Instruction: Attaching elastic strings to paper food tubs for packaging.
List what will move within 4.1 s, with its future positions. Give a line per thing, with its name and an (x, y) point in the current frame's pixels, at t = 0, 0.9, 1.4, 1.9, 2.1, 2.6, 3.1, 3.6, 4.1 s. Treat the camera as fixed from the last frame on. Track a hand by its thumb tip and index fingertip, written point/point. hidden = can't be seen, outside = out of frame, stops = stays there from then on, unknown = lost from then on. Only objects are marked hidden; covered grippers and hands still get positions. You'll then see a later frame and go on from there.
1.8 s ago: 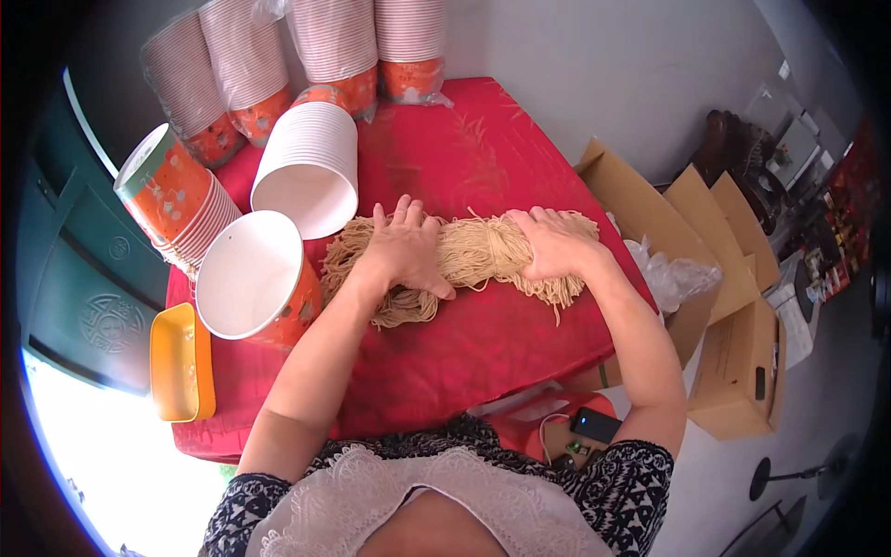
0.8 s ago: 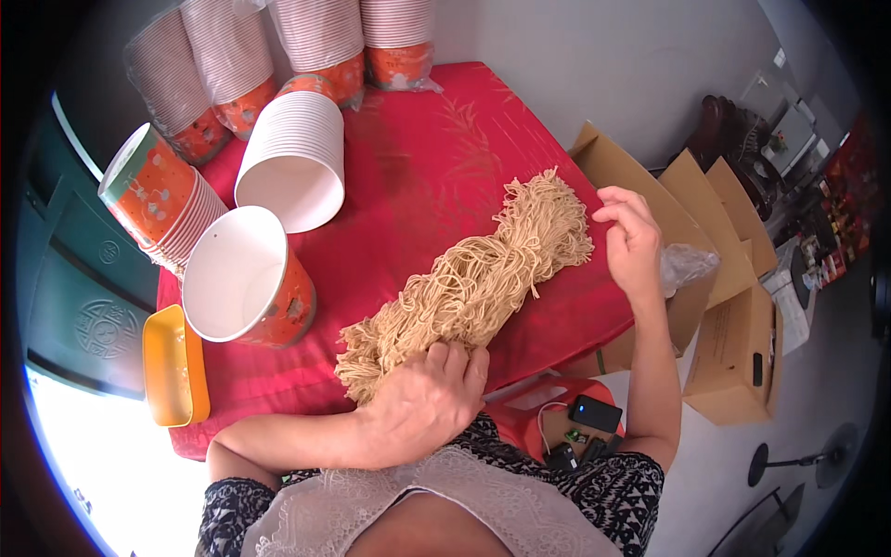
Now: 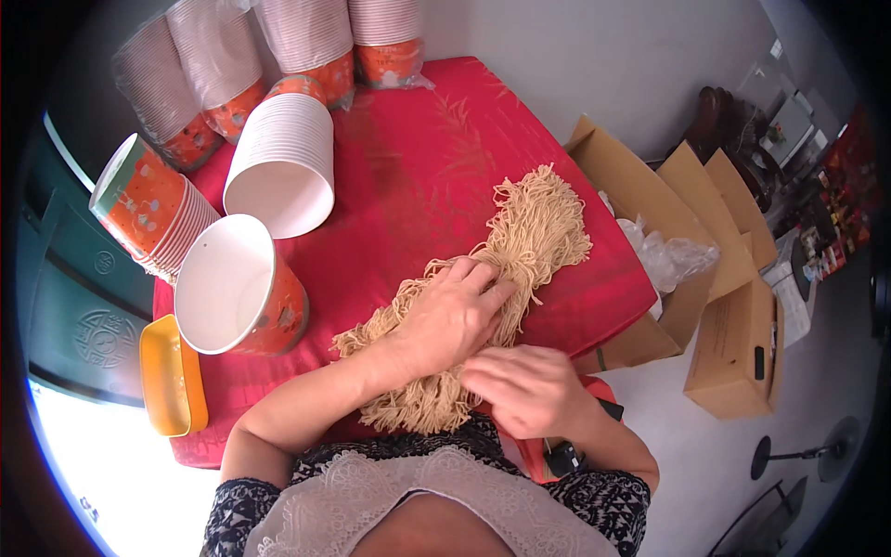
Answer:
left hand: (493, 323)/(514, 286) (493, 379)/(507, 354) (498, 347)/(496, 296) (499, 355)/(495, 341) (505, 358)/(506, 302) (512, 365)/(500, 297) (482, 355)/(471, 313) (521, 380)/(539, 341) (425, 340)/(451, 300)
right hand: (500, 392)/(474, 378) (536, 271)/(536, 258) (542, 281)/(540, 270) (535, 295)/(518, 277) (528, 318)/(511, 309) (511, 277)/(513, 264) (512, 234)/(523, 229) (509, 232)/(516, 231) (510, 227)/(512, 226)

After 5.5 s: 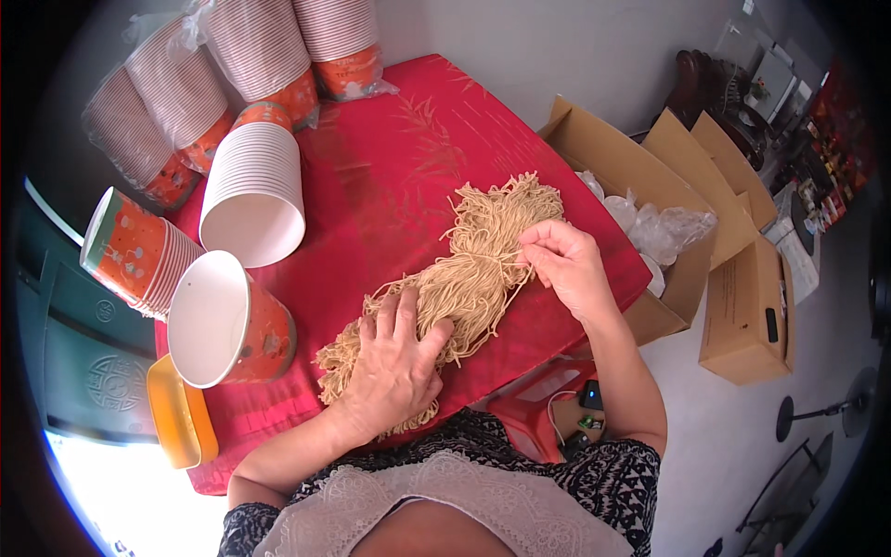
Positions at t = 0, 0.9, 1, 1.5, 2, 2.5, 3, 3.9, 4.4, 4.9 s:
bundle of beige elastic strings: (452, 299) (454, 319) (454, 317) stops
left hand: (432, 371)/(447, 320) (491, 256)/(489, 254) (487, 250)/(486, 258) (476, 241)/(481, 248) (483, 252)/(491, 251) (478, 255)/(483, 255) (477, 251)/(483, 252) stops
right hand: (523, 248)/(518, 246) (504, 220)/(490, 209) (514, 211)/(501, 193) (518, 276)/(514, 268) (494, 276)/(503, 271) (504, 269)/(507, 262) (500, 278)/(506, 264) (510, 253)/(509, 250) (505, 246)/(505, 244) (522, 239)/(515, 231)

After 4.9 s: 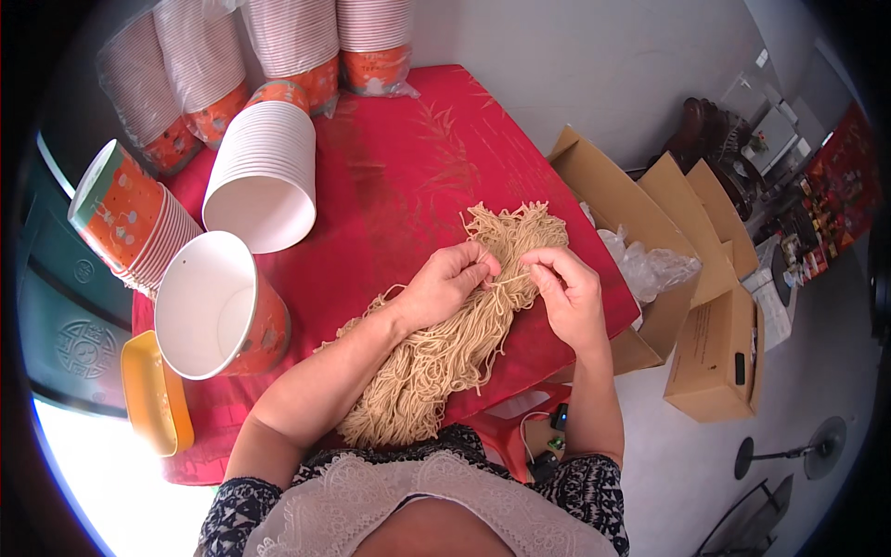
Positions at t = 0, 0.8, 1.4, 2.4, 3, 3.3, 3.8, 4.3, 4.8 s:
left hand: (488, 266)/(495, 274) (469, 234)/(465, 265) (473, 234)/(483, 257) (465, 230)/(479, 247) (482, 275)/(496, 306) (486, 264)/(498, 280) (491, 290)/(493, 288) (487, 286)/(492, 286) (497, 281)/(497, 285)
right hand: (534, 267)/(529, 259) (541, 280)/(536, 279) (511, 296)/(513, 278) (515, 281)/(520, 277) (520, 278)/(522, 275) (519, 282)/(521, 279) (517, 279)/(517, 277) (535, 282)/(527, 268) (515, 283)/(507, 266)

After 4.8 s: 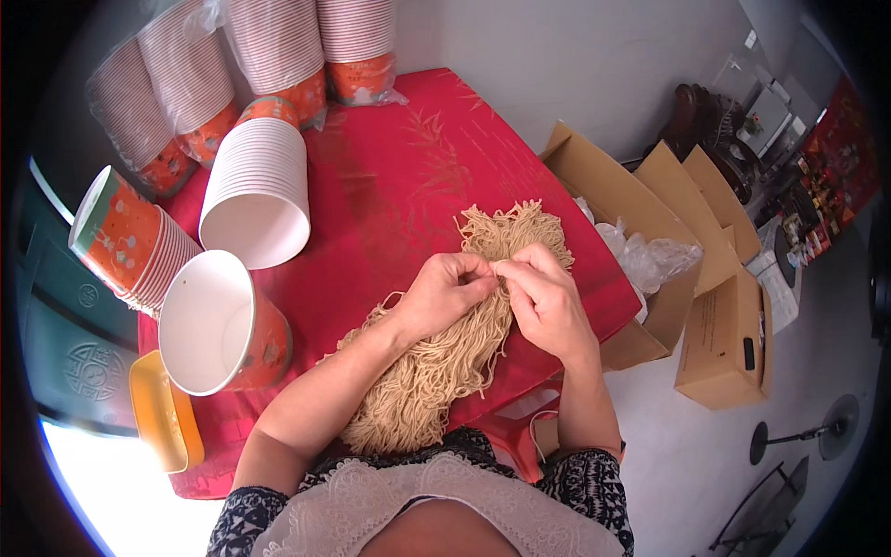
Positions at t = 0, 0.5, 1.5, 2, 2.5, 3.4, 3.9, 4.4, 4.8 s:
left hand: (493, 283)/(494, 286) (494, 283)/(495, 284) (491, 285)/(500, 282) (490, 296)/(488, 288) (489, 298)/(489, 285) (491, 289)/(487, 282) (477, 274)/(481, 262) (429, 245)/(418, 239) (453, 241)/(449, 239)
right hand: (511, 283)/(502, 267) (514, 290)/(513, 282) (518, 282)/(520, 279) (532, 266)/(533, 264) (555, 244)/(557, 245) (587, 245)/(574, 252) (610, 289)/(599, 291) (618, 298)/(608, 302) (609, 293)/(599, 296)

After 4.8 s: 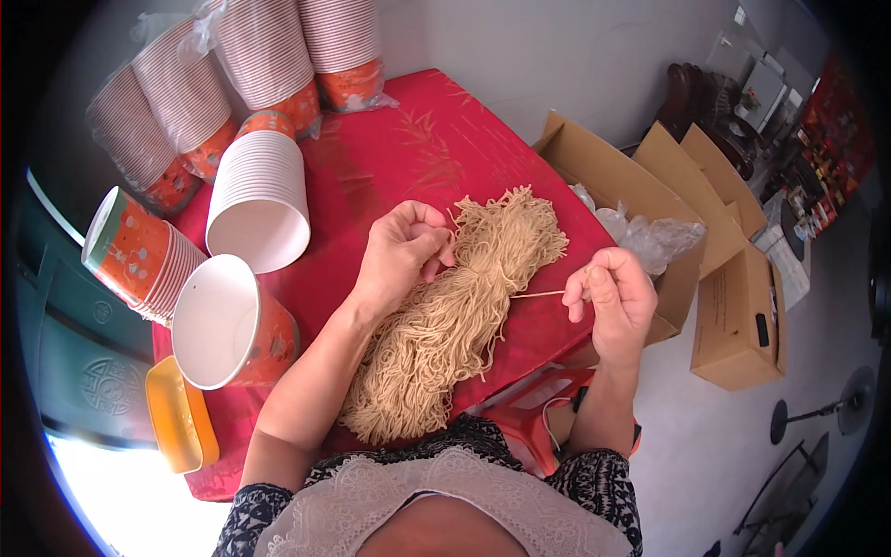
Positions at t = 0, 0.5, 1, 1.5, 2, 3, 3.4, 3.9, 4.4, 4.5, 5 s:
left hand: (443, 229)/(439, 228) (476, 261)/(482, 255) (487, 272)/(488, 267) (482, 272)/(479, 266) (482, 268)/(477, 262) (484, 263)/(482, 259) (471, 251)/(465, 252) (448, 255)/(451, 269) (486, 241)/(498, 260) (486, 241)/(496, 261) (484, 266)/(485, 271)
right hand: (597, 266)/(588, 270) (532, 237)/(529, 246) (441, 212)/(432, 203) (518, 254)/(503, 234) (497, 284)/(502, 282) (498, 265)/(489, 254) (517, 275)/(520, 272) (540, 300)/(543, 301) (529, 288)/(521, 293) (527, 287)/(519, 292) (530, 282)/(527, 290)

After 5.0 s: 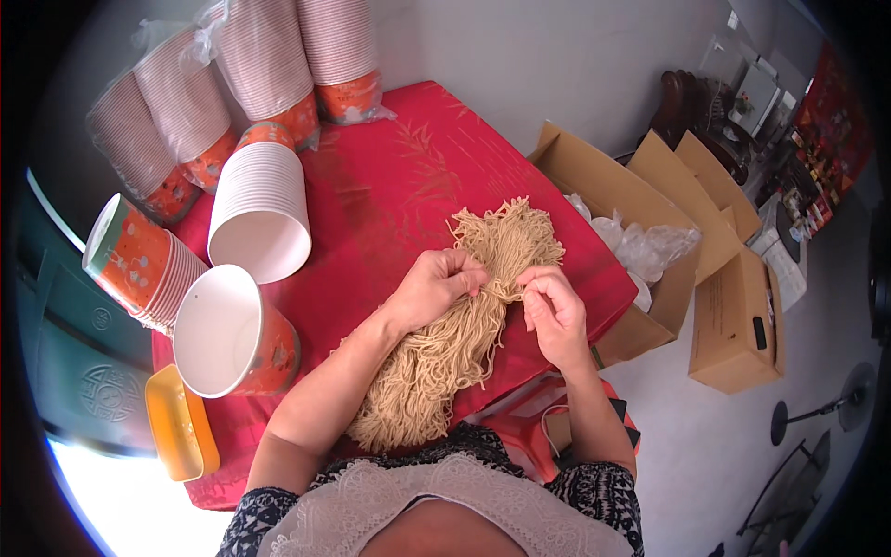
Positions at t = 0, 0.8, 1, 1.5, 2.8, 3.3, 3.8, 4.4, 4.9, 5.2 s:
left hand: (483, 276)/(483, 281) (478, 285)/(477, 284) (482, 296)/(478, 290) (477, 290)/(475, 284) (474, 291)/(468, 289) (472, 287)/(467, 285) (470, 283)/(470, 275) (475, 284)/(467, 276) (457, 287)/(457, 284) (462, 279)/(451, 277)
right hand: (527, 292)/(525, 299) (519, 294)/(516, 304) (516, 279)/(517, 280) (495, 271)/(489, 262) (490, 286)/(492, 280) (487, 290)/(493, 287) (496, 280)/(494, 270) (495, 285)/(493, 280) (512, 291)/(519, 291) (519, 283)/(521, 277)

